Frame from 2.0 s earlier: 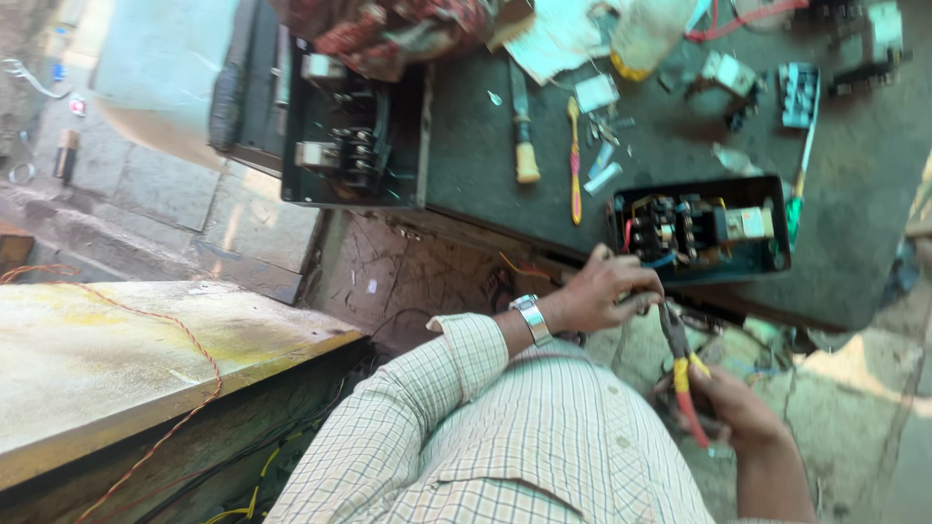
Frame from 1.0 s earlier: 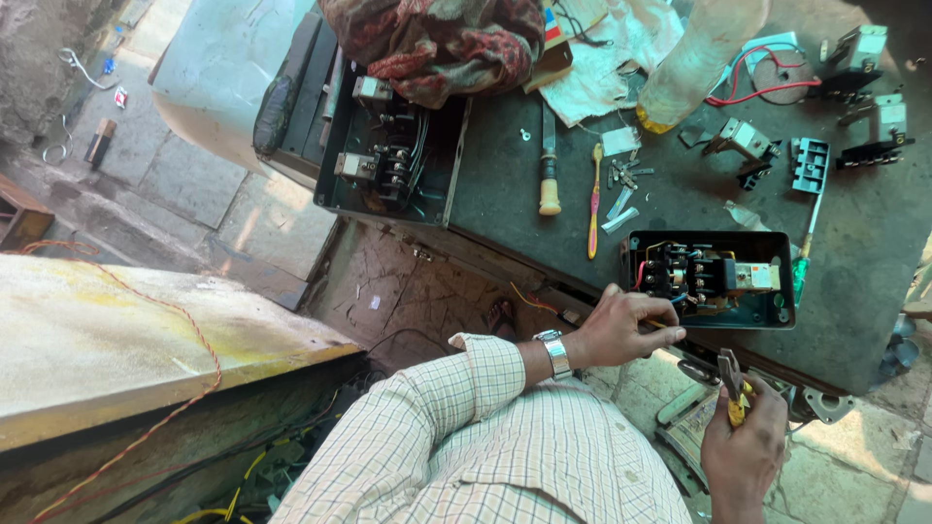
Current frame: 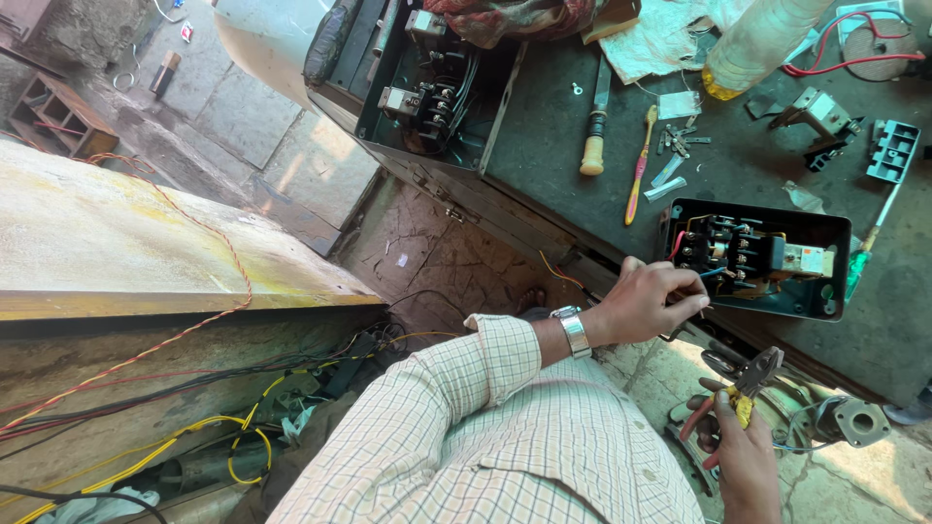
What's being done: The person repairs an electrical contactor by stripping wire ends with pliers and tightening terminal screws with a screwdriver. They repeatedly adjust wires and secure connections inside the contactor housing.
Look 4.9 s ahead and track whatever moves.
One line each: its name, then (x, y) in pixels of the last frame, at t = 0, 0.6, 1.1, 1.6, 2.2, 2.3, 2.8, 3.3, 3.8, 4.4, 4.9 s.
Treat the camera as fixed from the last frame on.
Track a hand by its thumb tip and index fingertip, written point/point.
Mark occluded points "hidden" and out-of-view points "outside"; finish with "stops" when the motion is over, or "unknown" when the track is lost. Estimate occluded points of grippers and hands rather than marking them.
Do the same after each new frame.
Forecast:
pliers with red and yellow handles: (738, 402) (792, 419) (805, 414) (777, 414) (757, 430) (784, 422) (768, 413) (746, 430) (756, 416) (711, 423) (765, 432)
thin yellow wire: (681, 297) (702, 318) (704, 336) (706, 343) (694, 347) (703, 346) (702, 340) (701, 343) (713, 338) stops
left hand: (704, 304)/(698, 302) (707, 330)/(711, 321) (717, 351)/(721, 343) (718, 355)/(720, 348) (705, 360)/(715, 358) (711, 363)/(716, 358) (717, 360)/(713, 355) (711, 363)/(717, 357) (725, 350)/(730, 342) (710, 353)/(719, 349) (720, 352)/(731, 343)
right hand: (722, 393)/(702, 383) (787, 416)/(815, 399) (810, 419)/(824, 386) (793, 419)/(804, 386) (740, 428)/(748, 402) (769, 429)/(791, 389) (778, 419)/(794, 391) (732, 433)/(726, 423) (742, 421)/(792, 404) (695, 409)/(704, 432) (741, 430)/(792, 419)

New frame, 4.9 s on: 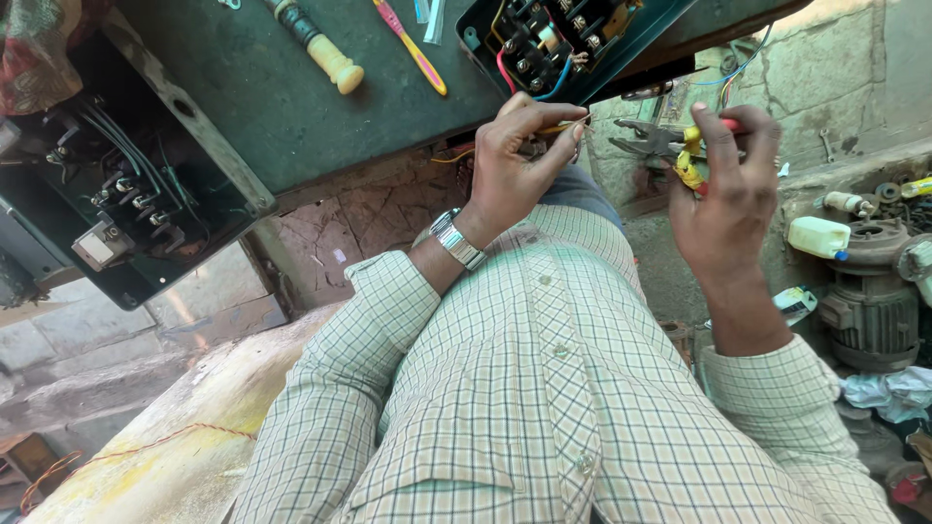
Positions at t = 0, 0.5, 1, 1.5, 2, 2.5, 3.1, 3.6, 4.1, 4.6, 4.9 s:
pliers with red and yellow handles: (687, 150) (669, 147) (664, 164) (680, 146) (669, 141) (672, 141) (682, 128) (708, 93) (687, 100) (671, 98) (668, 88)
thin yellow wire: (553, 130) (552, 126) (556, 128) (553, 121) (554, 122) (559, 128) (563, 125) (566, 125) (562, 121) (553, 120) (549, 109)
left hand: (577, 131)/(579, 112) (576, 125)/(579, 112) (575, 130)/(577, 118) (574, 121)/(578, 111) (575, 124)/(579, 111) (579, 128)/(583, 119) (581, 123)/(587, 110) (580, 128)/(582, 116) (583, 130)/(584, 119) (572, 121)/(575, 112) (565, 111)/(568, 104)
right hand: (668, 167)/(699, 118) (662, 159)/(683, 112) (651, 190)/(654, 130) (675, 160)/(688, 106) (672, 154)/(681, 106) (683, 150)/(688, 118) (696, 102)/(691, 94) (732, 75)/(707, 28) (716, 75)/(691, 42) (697, 63)/(709, 55) (696, 68)/(712, 62)

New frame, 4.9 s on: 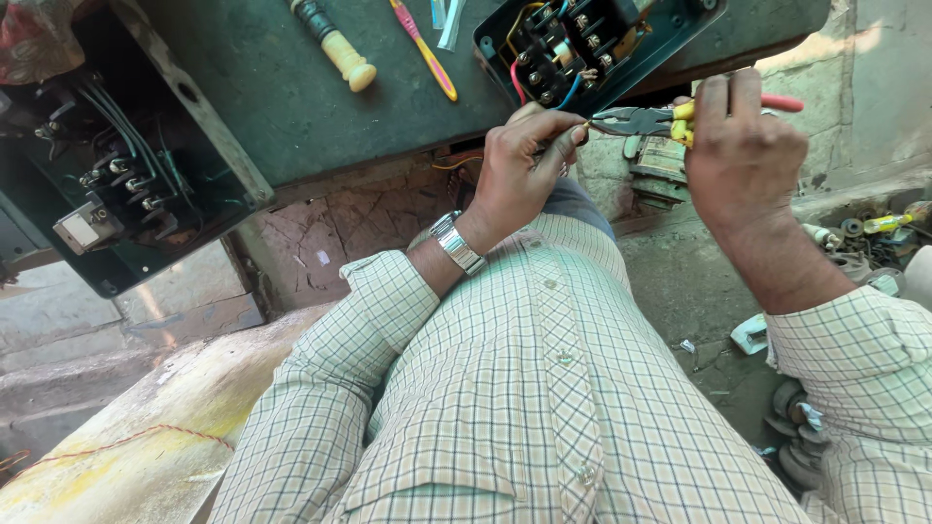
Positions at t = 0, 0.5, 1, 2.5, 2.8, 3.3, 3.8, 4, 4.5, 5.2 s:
pliers with red and yellow handles: (683, 122) (701, 139) (698, 138) outside stops
thin yellow wire: (562, 131) (565, 131) (559, 130) (577, 137) (579, 136) (580, 147) (580, 149) (584, 149) (580, 137) (576, 103)
left hand: (578, 134)/(581, 128) (582, 135)/(584, 120) (579, 131)/(582, 122) (567, 150)/(574, 127) (570, 150)/(573, 131) (566, 155)/(582, 138) (573, 153)/(578, 135) (573, 154)/(581, 135) (574, 152)/(578, 127) (558, 138)/(548, 109)
right hand: (705, 104)/(721, 100) (718, 159)/(719, 105) (708, 153)/(717, 101) (597, 134)/(596, 131) (608, 160)/(609, 128) (599, 163)/(598, 142) (605, 164)/(597, 137) (601, 152)/(589, 153) (584, 135)/(588, 146) (612, 81)/(600, 59)

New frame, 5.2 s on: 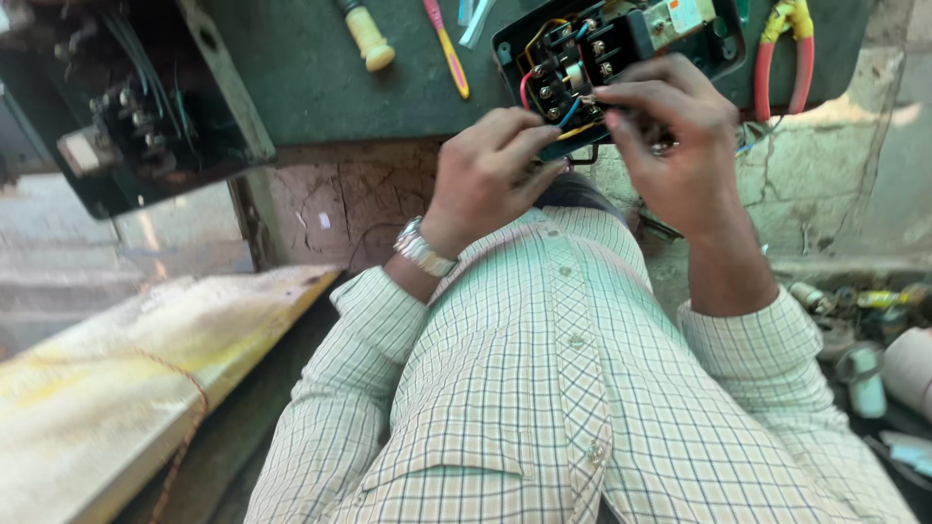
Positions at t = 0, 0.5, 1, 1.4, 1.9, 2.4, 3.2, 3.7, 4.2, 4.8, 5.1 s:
green-handled screwdriver: (743, 9) (743, 9) (743, 9) (743, 9) (743, 9) (743, 9) (743, 9) outside outside (451, 10) (438, 25)
thin yellow wire: (574, 132) (560, 115) (536, 81) (530, 84) (532, 76) (529, 81) (522, 100) (523, 100) hidden hidden hidden
left hand: (553, 163)/(547, 134) (542, 135)/(544, 111) (530, 99)/(525, 83) (538, 104)/(533, 90) (531, 102)/(532, 82) (522, 111)/(523, 103) (535, 82)/(524, 100) (535, 86)/(522, 93) (537, 105)/(537, 105) (543, 101)/(538, 99) (538, 103)/(537, 94)
right hand: (611, 118)/(603, 96) (570, 105)/(564, 92) (567, 112)/(566, 93) (572, 74)/(573, 57) (551, 61)/(553, 46) (586, 10)/outside outside outside outside (605, 18)/outside (598, 35)/outside

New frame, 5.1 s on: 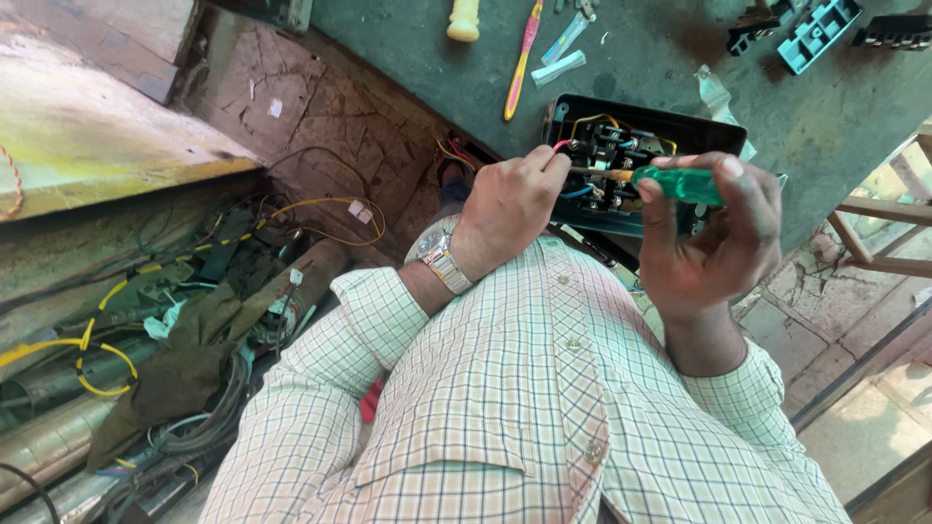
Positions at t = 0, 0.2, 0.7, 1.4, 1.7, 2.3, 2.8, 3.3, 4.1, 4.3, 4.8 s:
green-handled screwdriver: (636, 176) (641, 178) (641, 182) (623, 203) (655, 195) (683, 198) (714, 226) (677, 203) (631, 209) (620, 207) (622, 216)
left hand: (551, 179)/(555, 172) (551, 178)/(554, 172) (552, 179)/(555, 168) (554, 179)/(556, 172) (548, 183)/(564, 160) (552, 184)/(556, 165) (560, 200)/(559, 169) (542, 181)/(545, 160) (544, 192)/(541, 186) (540, 190)/(546, 178) (541, 187)/(545, 174)
right hand: (647, 184)/(728, 170) (648, 184)/(731, 176) (646, 190)/(723, 183) (630, 229)/(648, 203) (617, 248)/(642, 200) (615, 253)/(631, 212) (617, 251)/(635, 214) (612, 256)/(630, 210) (652, 222)/(674, 184) (640, 235)/(667, 198) (636, 223)/(668, 181)

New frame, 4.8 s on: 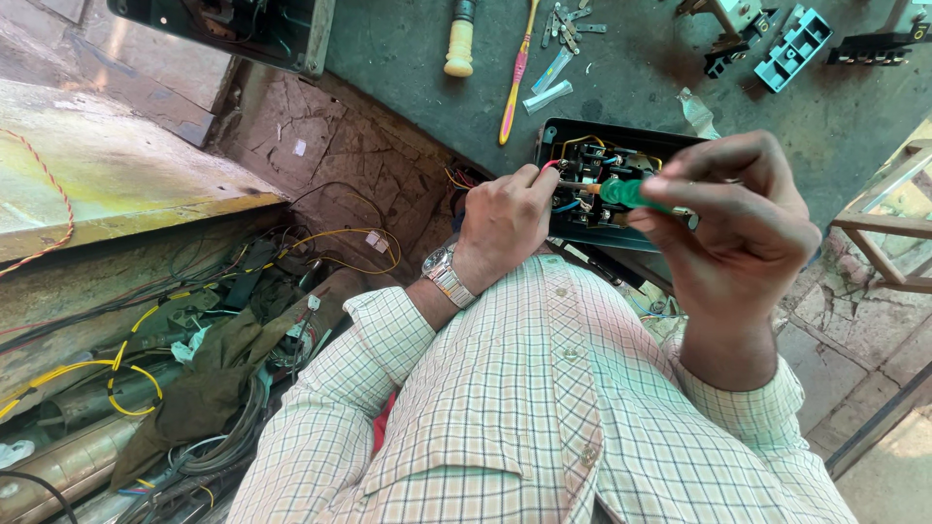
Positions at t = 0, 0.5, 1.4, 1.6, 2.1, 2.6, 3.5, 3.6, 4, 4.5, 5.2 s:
green-handled screwdriver: (604, 191) (603, 183) (599, 186) (606, 184) (626, 178) (639, 187) (626, 189) (625, 187) (620, 190) (609, 194) (605, 196)
thin yellow wire: hidden hidden (546, 194) (547, 195) (553, 196) (550, 197) (556, 184) (551, 185) (549, 187) (535, 197) (548, 170)
left hand: (546, 195)/(549, 182) (542, 192)/(550, 176) (514, 213)/(514, 194) (519, 208)/(519, 191) (529, 207)/(519, 195) (526, 203)/(522, 188) (558, 191)/(546, 191) (553, 193)/(543, 190) (550, 195)/(548, 185) (547, 191)/(536, 195) (527, 197)/(532, 195)
right hand: (626, 208)/(651, 164) (647, 212)/(655, 174) (644, 207)/(659, 180) (661, 193)/(669, 160) (654, 196)/(654, 157) (652, 207)/(665, 179) (656, 208)/(659, 177) (657, 210)/(662, 178) (655, 213)/(654, 183) (648, 217)/(648, 188) (644, 223)/(644, 191)

